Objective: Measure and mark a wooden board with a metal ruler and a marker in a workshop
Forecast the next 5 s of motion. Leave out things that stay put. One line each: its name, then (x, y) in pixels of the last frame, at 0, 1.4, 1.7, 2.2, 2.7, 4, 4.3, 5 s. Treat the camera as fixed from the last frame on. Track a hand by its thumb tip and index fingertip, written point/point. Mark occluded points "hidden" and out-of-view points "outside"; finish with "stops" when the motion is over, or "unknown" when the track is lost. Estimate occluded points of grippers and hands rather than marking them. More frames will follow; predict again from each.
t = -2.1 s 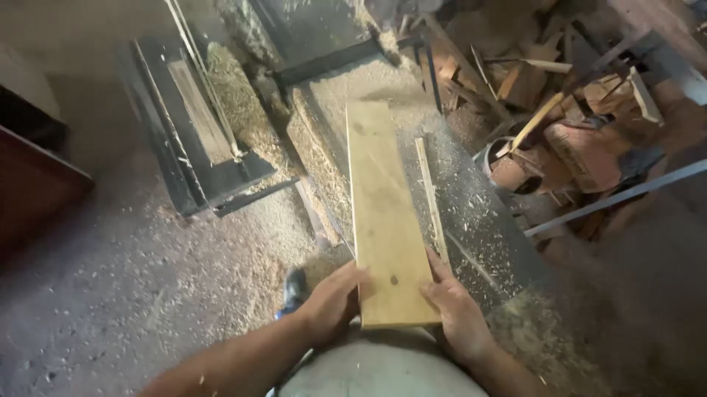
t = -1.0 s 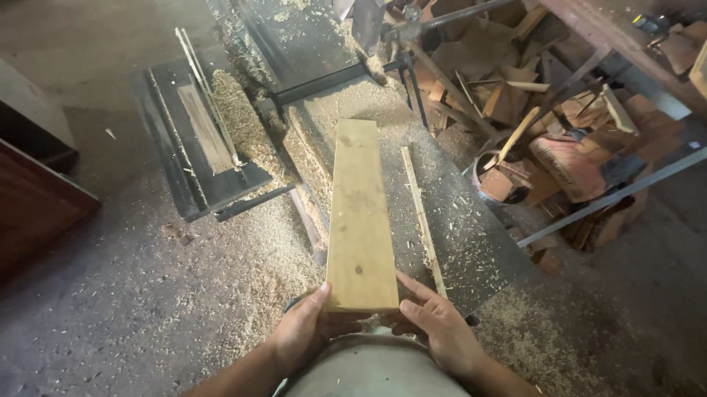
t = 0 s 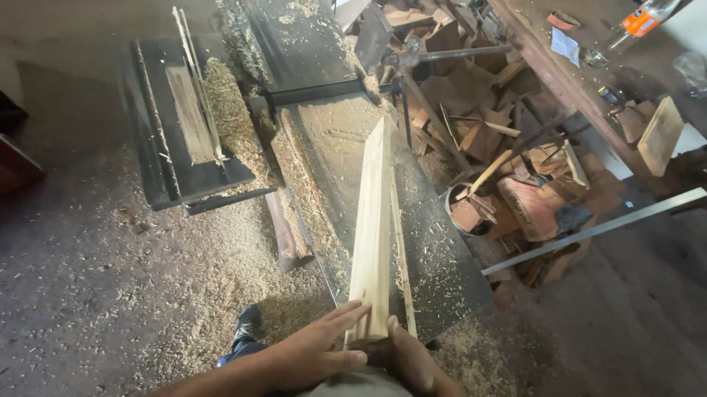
pale wooden board: (373, 226) (377, 235) (370, 227) (364, 227) (354, 225) (394, 273) (371, 240) (344, 188)
left hand: (366, 360)/(371, 304) (346, 311)/(346, 303) (341, 307)/(341, 297) (339, 310)/(337, 309) (333, 294)/(329, 301) (303, 198)/(298, 204) (359, 210)/(368, 177) (263, 232)/(281, 212)
right hand: (391, 314)/(344, 348) (389, 337)/(353, 318) (378, 324)/(352, 319) (372, 312)/(362, 301) (375, 326)/(367, 311) unknown

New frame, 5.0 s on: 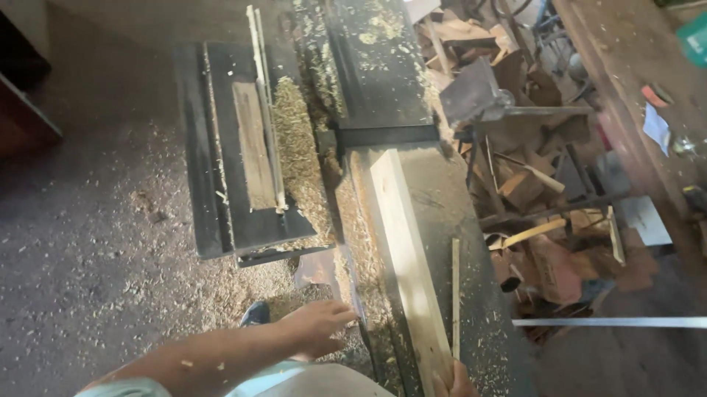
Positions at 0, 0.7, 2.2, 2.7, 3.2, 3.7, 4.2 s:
pale wooden board: (411, 265) (399, 236) (365, 139) (353, 114) (343, 91) (335, 75) (327, 59)
left hand: (343, 345)/(359, 314) (289, 369)/(304, 356) (266, 359)/(271, 349) (258, 346)/(267, 340) (253, 345)/(262, 336) (252, 340)/(261, 333) (258, 339)/(259, 334)
right hand: (433, 367)/(445, 356) (424, 332)/(440, 317) (387, 214)/(399, 184) (372, 184)/(386, 153) (367, 160)/(379, 130) (357, 141)/(369, 109) (351, 121)/(361, 91)

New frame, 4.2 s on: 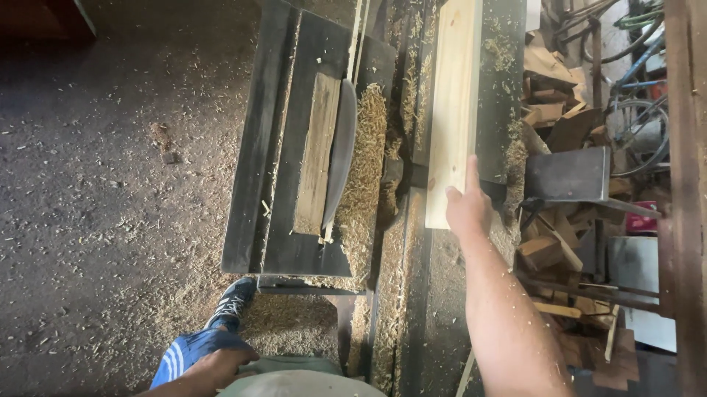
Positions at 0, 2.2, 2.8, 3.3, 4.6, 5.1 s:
pale wooden board: (455, 106) (467, 222) (504, 365) (457, 379) (459, 274) (461, 232)
left hand: (259, 369)/(259, 357) (268, 356)/(266, 360) outside outside outside/(288, 391) outside/(284, 376)
right hand: (453, 189)/(478, 157) (478, 296)/(466, 273) outside outside (456, 369)/(477, 339) (458, 324)/(479, 292)

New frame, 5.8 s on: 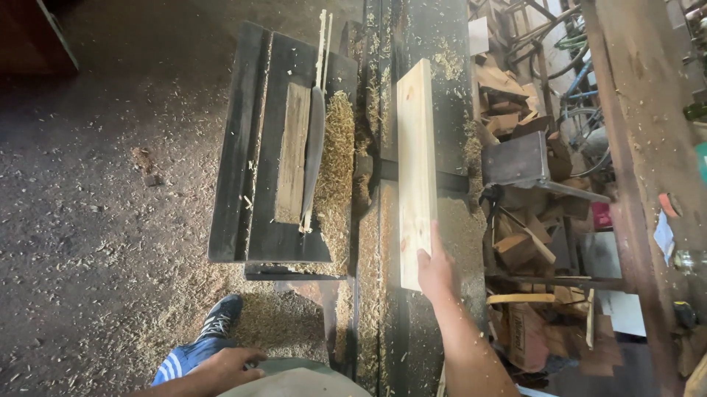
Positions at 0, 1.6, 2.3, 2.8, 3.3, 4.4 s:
pale wooden board: (416, 174) (400, 86) (390, 50) (387, 60) (410, 214) outside
left hand: (262, 372)/(266, 357) (233, 350)/(237, 343) unknown
right hand: (422, 250)/(439, 222) (409, 153)/(424, 124) (393, 112)/(408, 85) (393, 106)/(414, 89) (420, 282)/(426, 259) outside

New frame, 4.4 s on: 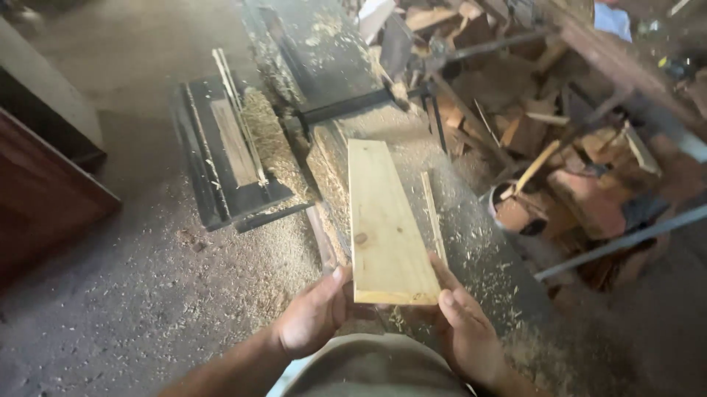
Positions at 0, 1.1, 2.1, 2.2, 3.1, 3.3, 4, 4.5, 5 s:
pale wooden board: (383, 218) (379, 205) (371, 232) (372, 233) (380, 237) (392, 239) (389, 229) stops
thin wooden strip: (435, 226) (435, 226) (435, 226) (435, 226) (438, 266) (446, 261) (436, 244) (436, 241) (441, 247)
left hand: (343, 266)/(394, 270) (292, 271)/(359, 289) (374, 321)/(385, 342) (379, 316)/(389, 340) (388, 324)/(390, 327) (408, 329)/(398, 346) (340, 373)/(340, 374) (328, 373)/(325, 368) (295, 373)/(298, 370)
right hand: (443, 292)/(425, 255) (419, 301)/(424, 254) (454, 359)/(453, 338) (460, 365)/(459, 346) (474, 358)/(481, 347) (486, 348)/(486, 342) (481, 328)/(480, 316) (470, 327)/(473, 314) (461, 380)/(471, 366)

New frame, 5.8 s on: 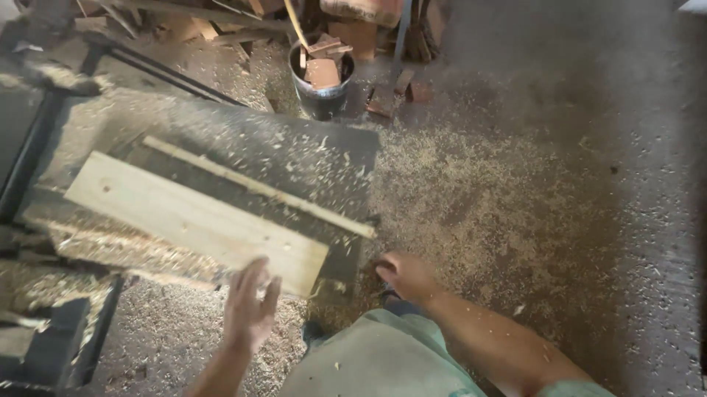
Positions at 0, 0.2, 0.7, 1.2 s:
left hand: (278, 276)/(266, 257) (294, 218)/(268, 194) (301, 212)/(273, 188) (304, 202)/(274, 187)
right hand: (376, 268)/(379, 266) (400, 268)/(399, 255) (396, 210)/(399, 209) (368, 210)/(378, 207)

